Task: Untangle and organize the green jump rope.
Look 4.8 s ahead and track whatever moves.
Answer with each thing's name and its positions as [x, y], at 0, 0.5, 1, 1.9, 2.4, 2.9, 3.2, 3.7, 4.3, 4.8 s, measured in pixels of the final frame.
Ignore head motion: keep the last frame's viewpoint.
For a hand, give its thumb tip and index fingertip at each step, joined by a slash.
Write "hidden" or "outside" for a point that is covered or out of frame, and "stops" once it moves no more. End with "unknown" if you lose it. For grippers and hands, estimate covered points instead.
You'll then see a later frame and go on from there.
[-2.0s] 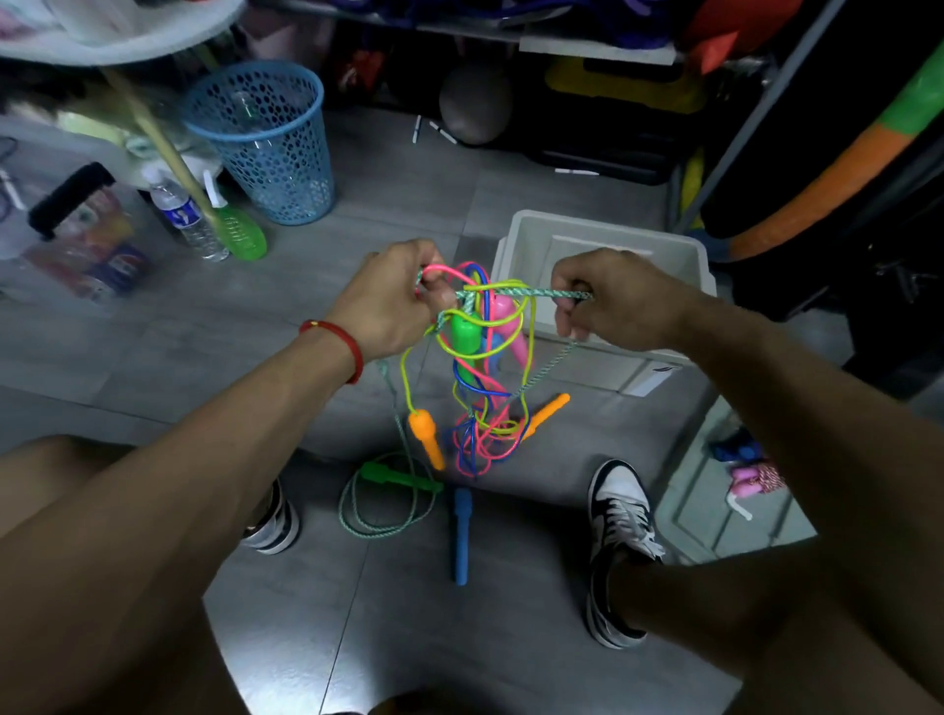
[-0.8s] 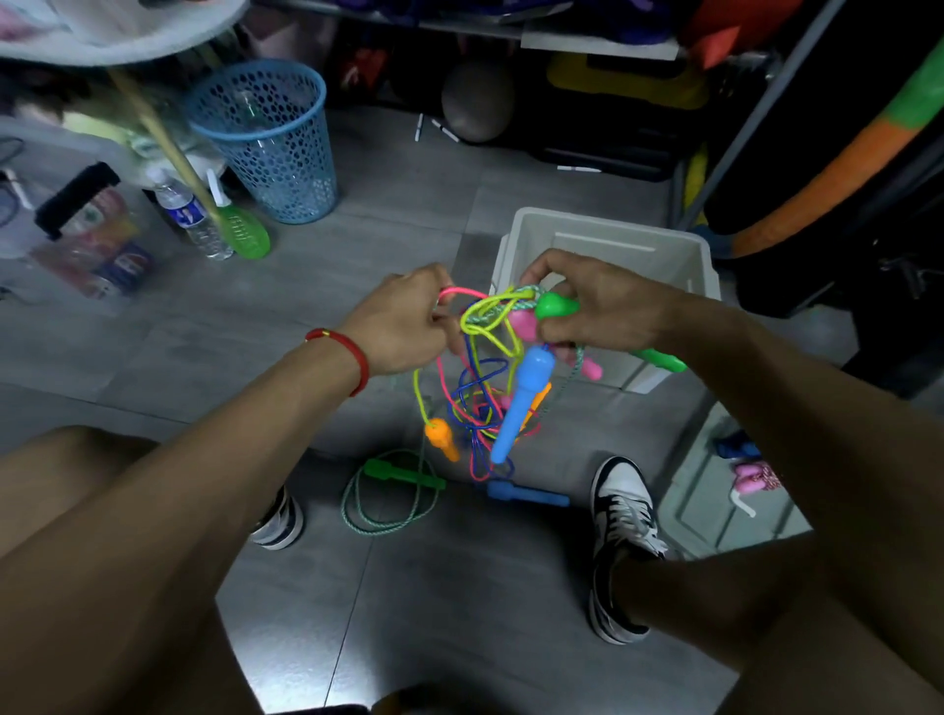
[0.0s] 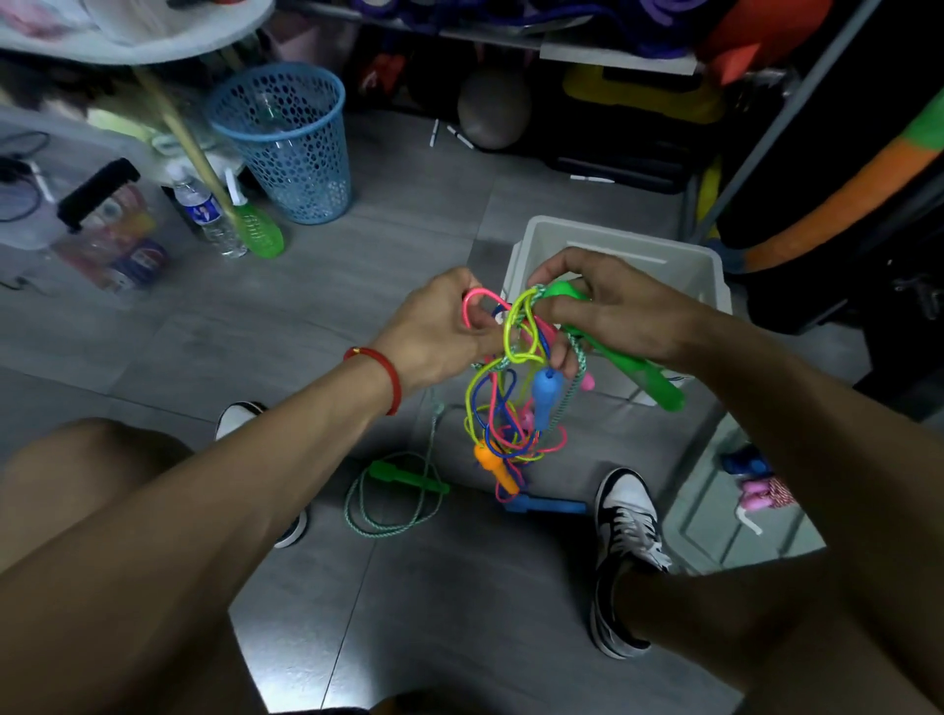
green jump rope with green handles: [608, 345] [604, 368] [538, 317] [487, 318] [501, 361] [519, 348] [513, 320] [496, 351] [587, 234] [573, 335]
tangled bunch of yellow, pink and blue jump ropes: [513, 395] [505, 404] [485, 392] [480, 398] [472, 389] [489, 385] [487, 374] [478, 397] [479, 390] [475, 383]
left hand: [516, 339]/[486, 313] [512, 332]/[478, 312] [482, 300]/[468, 290] [447, 299]/[461, 284] [447, 289]/[455, 280] [471, 291]/[459, 278] [483, 287]/[455, 271] [481, 309]/[483, 277] [440, 345]/[447, 332] [471, 323]/[461, 315]
right hand: [538, 305]/[534, 291] [520, 313]/[516, 299] [517, 342]/[524, 296] [498, 319]/[496, 255] [478, 315]/[470, 255] [489, 285]/[501, 248] [493, 281]/[509, 240] [494, 272]/[504, 276] [655, 205]/[629, 225] [578, 270]/[589, 245]

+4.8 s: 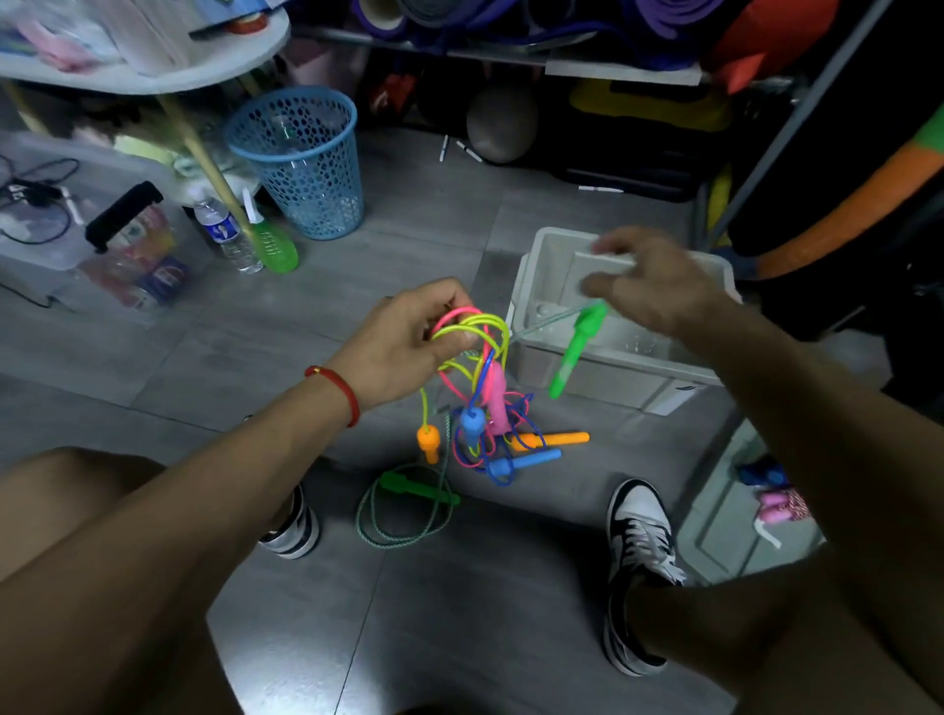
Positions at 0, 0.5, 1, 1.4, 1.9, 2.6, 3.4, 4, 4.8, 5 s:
green jump rope with green handles: [577, 346] [463, 337] [498, 334] [453, 278] [484, 295] [488, 294] [463, 303] [491, 296] [422, 452] [400, 445]
tangled bunch of yellow, pink and blue jump ropes: [481, 395] [526, 395] [505, 445] [519, 435] [514, 445] [566, 407] [595, 399] [522, 423] [497, 430] [505, 404]
left hand: [476, 336]/[466, 328] [441, 328]/[444, 320] [489, 299]/[481, 320] [352, 236]/[344, 256] [480, 302]/[473, 331] [456, 314]/[456, 288] [362, 309]/[358, 292] [425, 234]/[434, 279] [500, 338]/[496, 366] [481, 333]/[484, 353]
right hand: [582, 281]/[593, 257] [561, 332]/[551, 325] [536, 380]/[512, 342] [555, 343]/[559, 365] [500, 308]/[513, 324] [549, 285]/[535, 288] [564, 275]/[547, 290] [554, 375]/[568, 378] [528, 363]/[526, 351] [568, 361]/[552, 367]

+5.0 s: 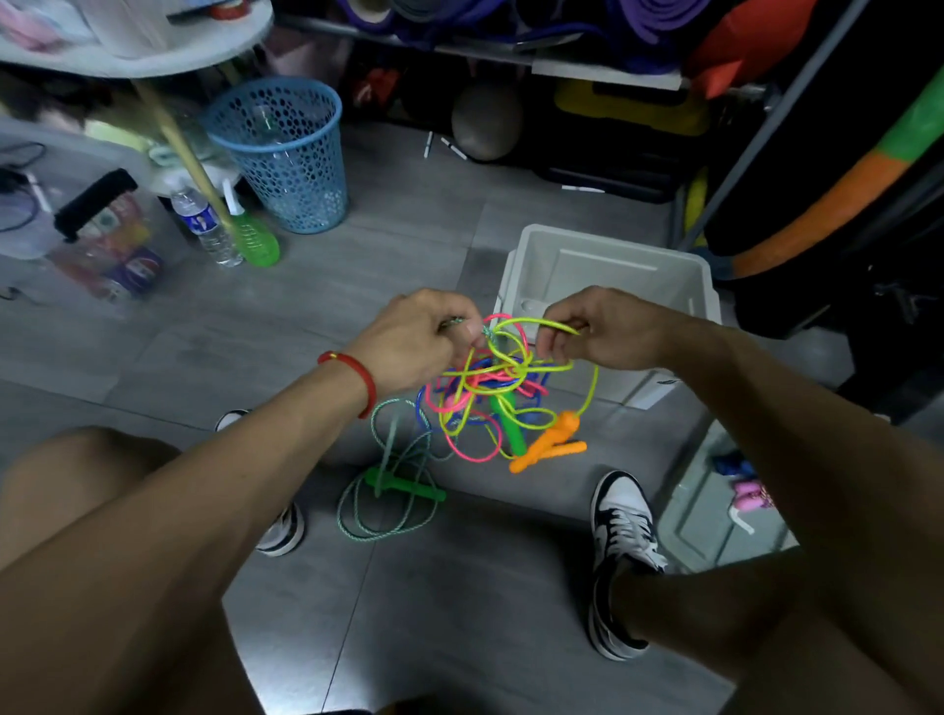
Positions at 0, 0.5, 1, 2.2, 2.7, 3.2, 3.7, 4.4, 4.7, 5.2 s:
green jump rope with green handles: [395, 435] [453, 424] [437, 411] [475, 331] [493, 345] [511, 329] [502, 326] [441, 382] [408, 379] [259, 347]
tangled bunch of yellow, pink and blue jump ropes: [499, 395] [498, 414] [497, 397] [499, 376] [505, 369] [528, 374] [530, 370] [574, 440] stops
left hand: [476, 324]/[479, 344] [475, 319]/[486, 338] [491, 308]/[498, 330] [452, 277]/[427, 285] [483, 338]/[465, 285] [466, 314]/[463, 262] [465, 304]/[463, 310] [402, 318]/[400, 321] [334, 305]/[308, 272] [275, 359]/[275, 358]
right hand: [559, 353]/[544, 358] [530, 334]/[541, 358] [493, 375]/[494, 346] [518, 338]/[516, 338] [495, 345]/[502, 338] [531, 319]/[572, 323] [530, 342]/[551, 323] [453, 390]/[427, 349] [390, 351]/[407, 344] [373, 413]/[384, 433]

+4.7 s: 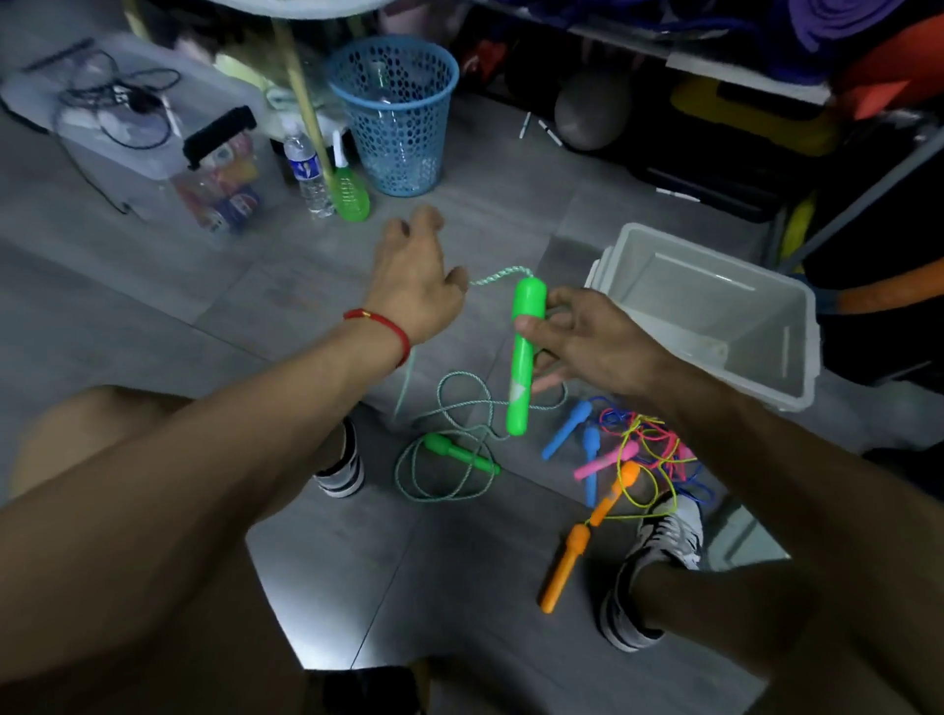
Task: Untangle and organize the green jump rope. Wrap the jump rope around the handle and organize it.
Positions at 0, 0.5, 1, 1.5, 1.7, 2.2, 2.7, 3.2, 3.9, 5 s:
green jump rope with green handles: [524, 354] [374, 297] [386, 263] [514, 290] [562, 293] [593, 287] [420, 184] [380, 151] [538, 270] [382, 241]
left hand: [467, 269]/[444, 233] [387, 312]/[387, 311] [404, 270]/[409, 272] [490, 284]/[492, 280] [556, 308]/[565, 313] [581, 312]/[598, 302] [436, 208]/[448, 208] [389, 173]/[399, 166] [531, 292]/[540, 280] [385, 257]/[391, 250]
right hand: [518, 324]/[526, 320] [456, 381]/[462, 402] [469, 442]/[467, 445] [539, 306]/[551, 242] [569, 293]/[599, 228] [599, 280]/[637, 181] [560, 321]/[565, 357] [598, 324]/[587, 351] [554, 302]/[575, 325] [606, 241]/[616, 263]

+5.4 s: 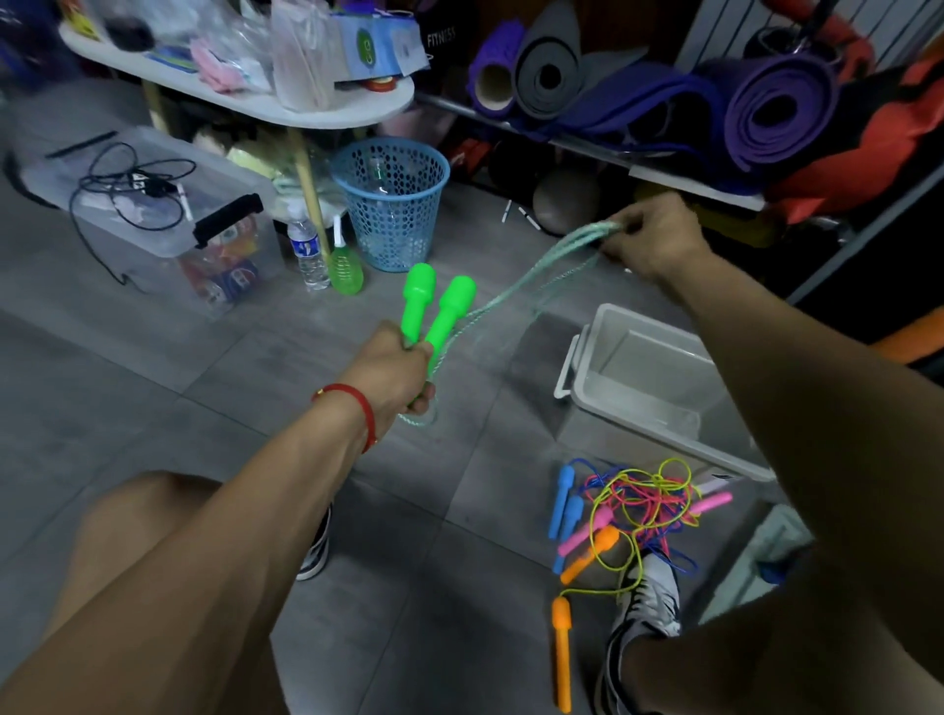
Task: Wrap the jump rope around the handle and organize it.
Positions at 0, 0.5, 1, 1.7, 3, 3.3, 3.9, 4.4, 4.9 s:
green jump rope with green handles: [437, 324] [509, 351] [546, 372] [506, 308] [599, 518] [556, 411] [474, 384] [542, 490] [607, 494]
left hand: [426, 341]/[422, 340] [502, 376]/[517, 363] [542, 416]/[543, 414] [518, 336]/[536, 343] [557, 543]/[567, 509] [545, 481]/[510, 418] [473, 418]/[438, 393] [530, 522]/[506, 459] [604, 538]/[555, 438]
right hand: [602, 252]/[597, 239] [562, 273]/[516, 286] [556, 303]/[550, 321] [540, 352]/[539, 389] [562, 445]/[565, 415] [554, 422]/[556, 418] [525, 448]/[539, 489] [545, 480]/[567, 470] [563, 434]/[566, 419]

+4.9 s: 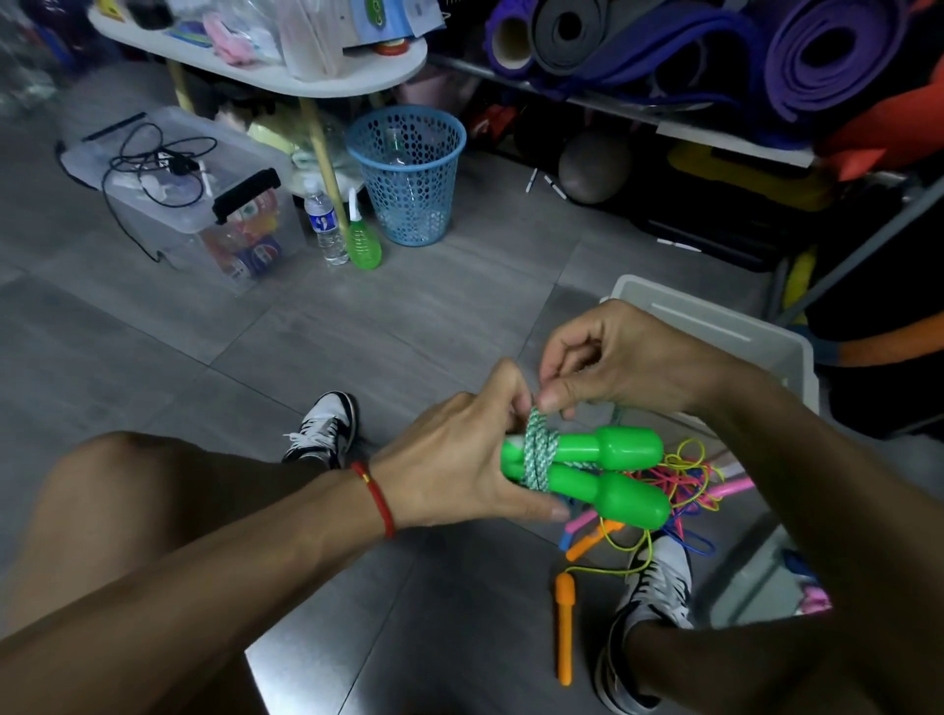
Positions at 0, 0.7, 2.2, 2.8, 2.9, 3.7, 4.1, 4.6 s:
green jump rope with green handles: [578, 469] [490, 352] [531, 312] [522, 321] [532, 339] [564, 429] [588, 455] [524, 364]
left hand: [570, 514]/[525, 409] [493, 406]/[482, 383] [536, 341]/[537, 317] [520, 350]/[501, 312] [523, 370]/[513, 324] [561, 458]/[553, 379] [569, 487]/[583, 399] [528, 364]/[526, 357]
right hand: [534, 405]/[543, 391] [517, 401]/[524, 440] [525, 342]/[526, 356] [551, 365]/[552, 383] [548, 367]/[558, 362] [557, 400]/[557, 374] [581, 403]/[584, 404] [540, 389]/[532, 417]

